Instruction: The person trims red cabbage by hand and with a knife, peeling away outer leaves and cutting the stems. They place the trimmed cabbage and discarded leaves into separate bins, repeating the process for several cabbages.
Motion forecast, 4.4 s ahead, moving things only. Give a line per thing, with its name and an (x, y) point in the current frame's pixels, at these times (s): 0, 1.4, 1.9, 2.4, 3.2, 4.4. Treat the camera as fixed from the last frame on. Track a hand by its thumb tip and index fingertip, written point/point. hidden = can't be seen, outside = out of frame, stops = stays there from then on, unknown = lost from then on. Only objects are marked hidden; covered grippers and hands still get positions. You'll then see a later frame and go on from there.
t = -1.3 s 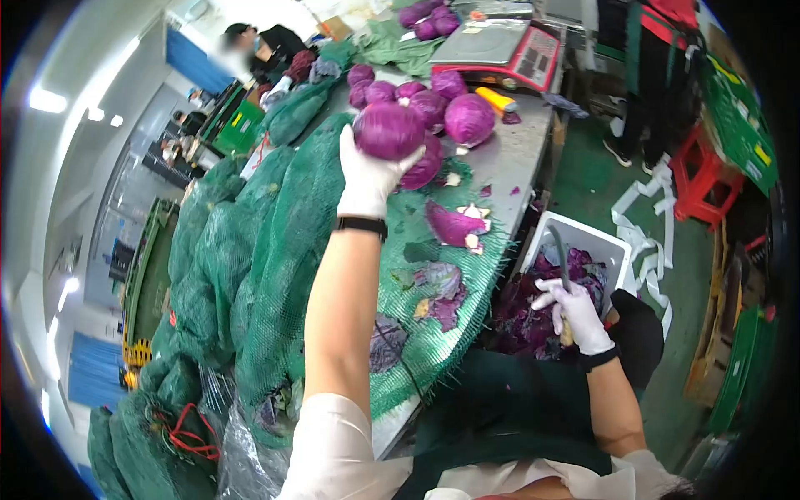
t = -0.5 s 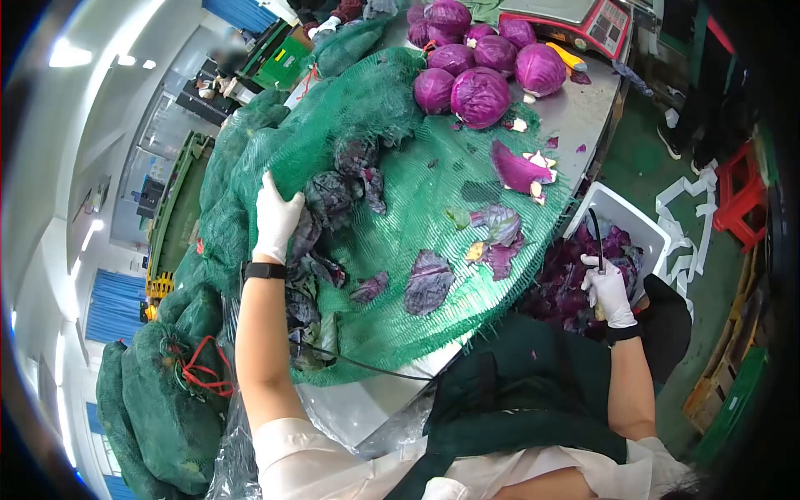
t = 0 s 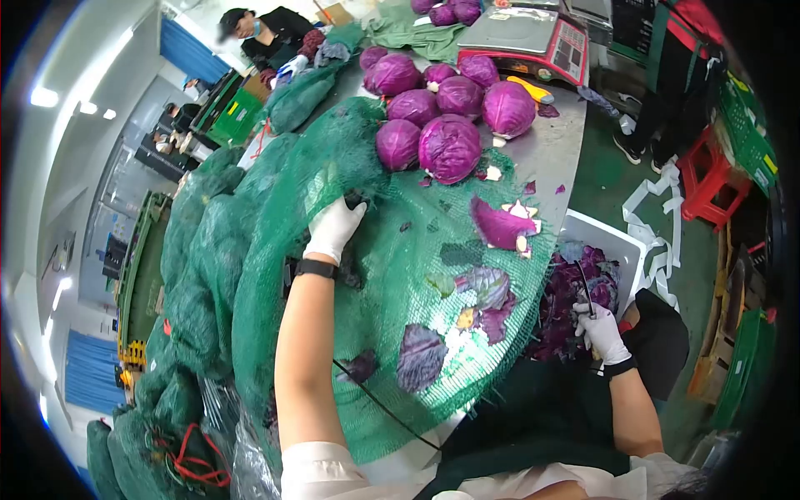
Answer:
curved trimming knife: (588, 295) (486, 353) (474, 345) (528, 338) (460, 369) (440, 377)
red cabbage: (350, 206) (453, 363) (427, 386) (403, 381) (448, 381) (437, 376)
left hand: (359, 203)/(342, 189) (467, 396)/(441, 342) (441, 413)/(390, 379) (397, 402)/(374, 357) (476, 403)/(434, 362) (477, 404)/(404, 362)
right hand: (581, 317)/(575, 309) (507, 368)/(507, 354) (495, 382)/(481, 359) (522, 370)/(522, 350) (493, 385)/(479, 345) (481, 392)/(461, 348)

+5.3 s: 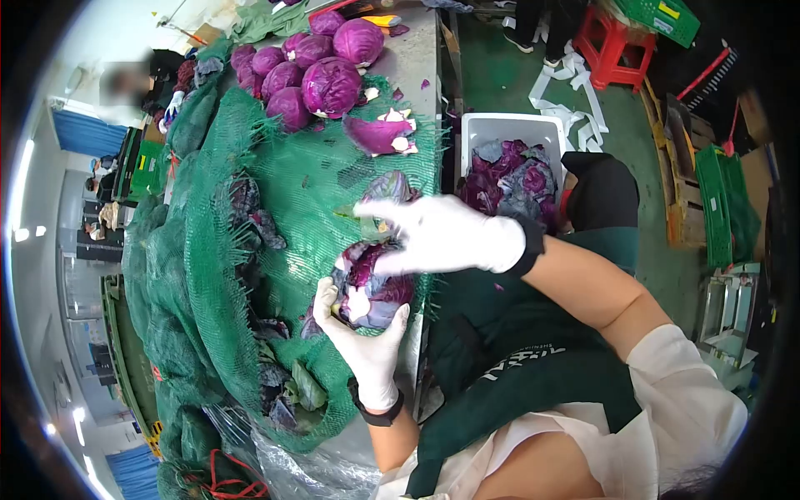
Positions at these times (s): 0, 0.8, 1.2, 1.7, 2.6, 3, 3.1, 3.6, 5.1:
curved trimming knife: (381, 225) (345, 283) (394, 255) (360, 234) (371, 302) (464, 161) (475, 189) (416, 255) (465, 143)
red cabbage: (372, 285) (377, 288) (377, 277) (369, 284) (353, 295) (341, 303) (345, 296) (392, 273) (395, 272)
left hand: (407, 306)/(329, 286) (411, 305)/(334, 280) (404, 300)/(328, 274) (388, 319)/(318, 304) (333, 310)/(319, 295) (295, 332)/(308, 291) (297, 325)/(315, 282) (427, 297)/(345, 254) (432, 302)/(350, 249)
right hand: (386, 249)/(373, 209) (400, 287)/(371, 263) (441, 258)/(431, 250) (382, 265)/(383, 247) (405, 303)/(400, 293) (470, 202)/(467, 185) (457, 222)/(446, 190) (439, 264)/(406, 224) (462, 163)/(445, 130)

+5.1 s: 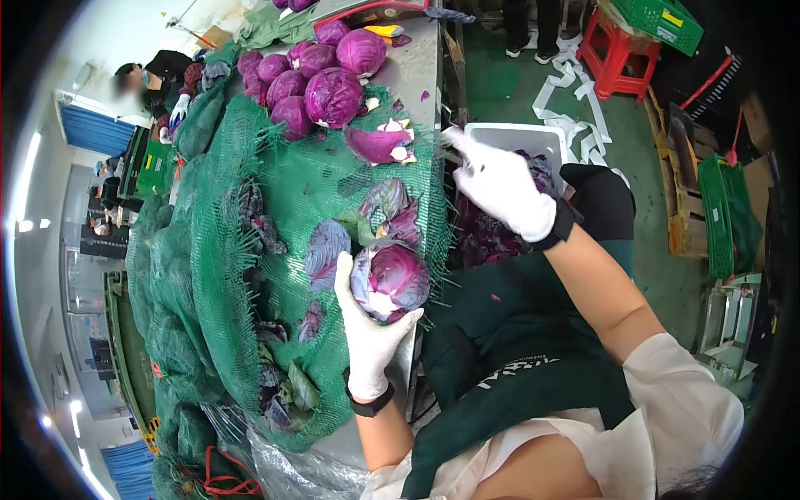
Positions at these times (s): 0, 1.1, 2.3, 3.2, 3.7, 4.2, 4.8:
curved trimming knife: (460, 156) (395, 243) (391, 283) (418, 199) (382, 247) (361, 273) (440, 220)
red cabbage: (389, 280) (406, 281) (394, 270) (377, 287) (365, 301) (340, 303) (333, 293)
left hand: (424, 310)/(346, 257) (417, 317)/(365, 244) (429, 302)/(354, 256) (404, 322)/(335, 275) (390, 323)/(327, 292) (306, 327)/(321, 283) (317, 308)/(354, 265)
right hand: (456, 175)/(440, 143) (411, 258)/(404, 241) (423, 289)/(415, 268) (448, 209)/(453, 204) (379, 256)/(383, 252) (387, 317)/(352, 254) (438, 264)/(428, 246)

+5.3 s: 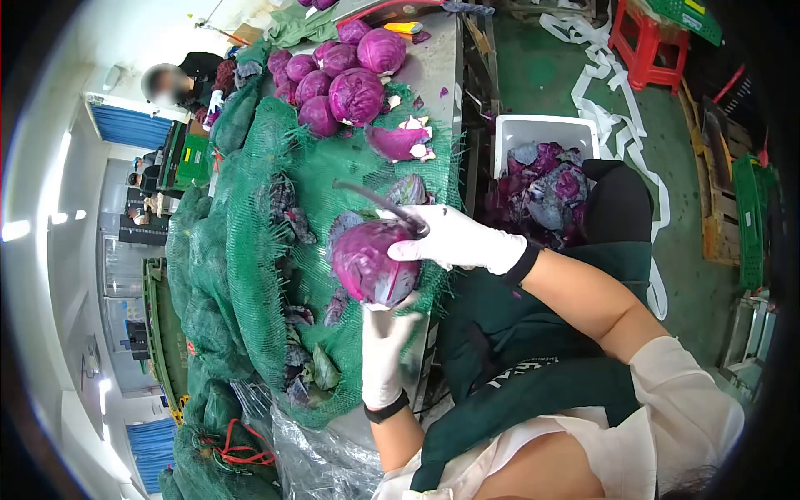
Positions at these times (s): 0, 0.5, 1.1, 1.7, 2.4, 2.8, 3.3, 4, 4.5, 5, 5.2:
curved trimming knife: (385, 206) (385, 271) (377, 236) (400, 189) (436, 162) (392, 240) (399, 271) (382, 239) (399, 243) (375, 284) (378, 298)
red cabbage: (375, 262) (384, 265) (383, 250) (398, 272) (383, 280) (393, 278) (393, 284) (384, 287) (381, 286) (387, 298) (393, 295)
left hand: (393, 308)/(366, 272) (419, 287)/(352, 257) (418, 259)/(356, 238) (426, 286)/(363, 252) (420, 311)/(363, 267) (431, 309)/(374, 266) (428, 314)/(374, 270) (418, 326)/(360, 275) (411, 313)/(349, 275) (412, 333)/(363, 274) (419, 333)/(371, 273)
right hand: (390, 257)/(381, 225) (426, 270)/(391, 232) (401, 236)/(384, 217) (418, 216)/(414, 183) (440, 182)/(456, 185) (410, 273)/(422, 249) (424, 281)/(425, 267) (394, 279)/(399, 252) (414, 254)/(420, 255) (403, 290)/(393, 266) (412, 285)/(398, 273)

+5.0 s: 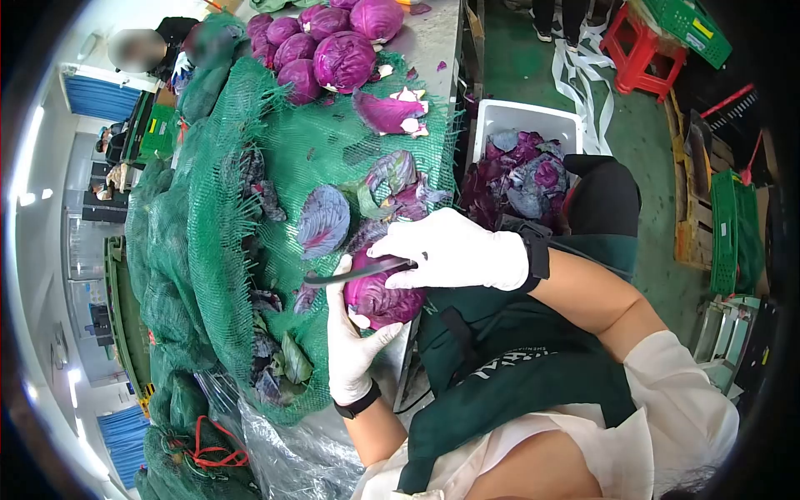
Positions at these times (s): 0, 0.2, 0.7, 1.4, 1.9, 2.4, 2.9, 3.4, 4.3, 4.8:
curved trimming knife: (362, 271) (365, 287) (472, 142) (488, 127) (513, 132) (489, 155) (489, 161) (489, 159) (424, 220) (382, 219)
red cabbage: (384, 290) (390, 285) (320, 273) (280, 128) (269, 36) stops
red cabbage: hidden hidden hidden hidden hidden hidden hidden (259, 158) (372, 247) (370, 250)
green mesh sack: (245, 231) (245, 231) (245, 231) (245, 231) (245, 231) (251, 196) (255, 216) stops
left hand: (407, 328)/(346, 258) (414, 328)/(355, 257) (276, 303)/(299, 265) (242, 131)/(286, 103) (262, 108)/(277, 111) (242, 121)/(229, 120) (267, 102)/(244, 81) (267, 144)/(257, 124) (393, 273)/(326, 226) (398, 275)/(333, 235)
right hand: (396, 279)/(384, 251) (404, 272)/(388, 259) (465, 163)/(475, 162) (495, 163)/(487, 147) (516, 159)/(510, 153) (501, 171)/(500, 161) (501, 173)/(500, 162) (504, 174)/(503, 164) (457, 243)/(442, 217) (412, 236)/(413, 220)

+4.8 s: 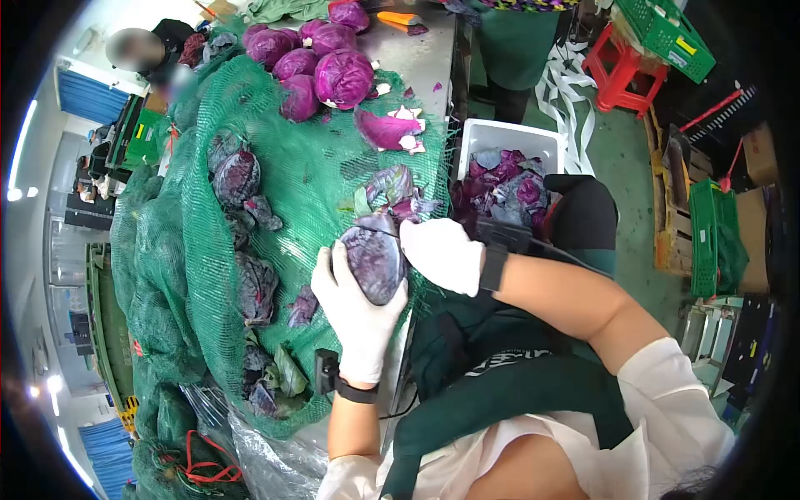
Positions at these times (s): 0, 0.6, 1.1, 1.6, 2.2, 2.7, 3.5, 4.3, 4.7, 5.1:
curved trimming knife: (381, 231) (409, 240) (498, 147) (348, 272) (338, 261) (371, 248) (332, 231) (322, 244) (320, 252) (379, 261)
red cabbage: (372, 260) (353, 298) (346, 306) (357, 291) (352, 297) (340, 303) (354, 289) (347, 303) (332, 312) (324, 310)
left hand: (398, 285)/(338, 245) (354, 315)/(287, 300) (374, 312)/(301, 287) (390, 305)/(325, 276) (383, 314)/(320, 276) (361, 330)/(301, 291) (384, 302)/(328, 272) (372, 317)/(314, 290) (352, 333)/(292, 305) (326, 328)/(286, 305)
right hand: (410, 248)/(410, 233) (408, 259)/(392, 218) (509, 191)/(508, 187) (397, 284)/(360, 247) (357, 285)/(351, 254) (356, 267)/(370, 255) (370, 235)/(374, 227) (359, 260)/(348, 244) (361, 282)/(332, 232) (380, 277)/(374, 267)

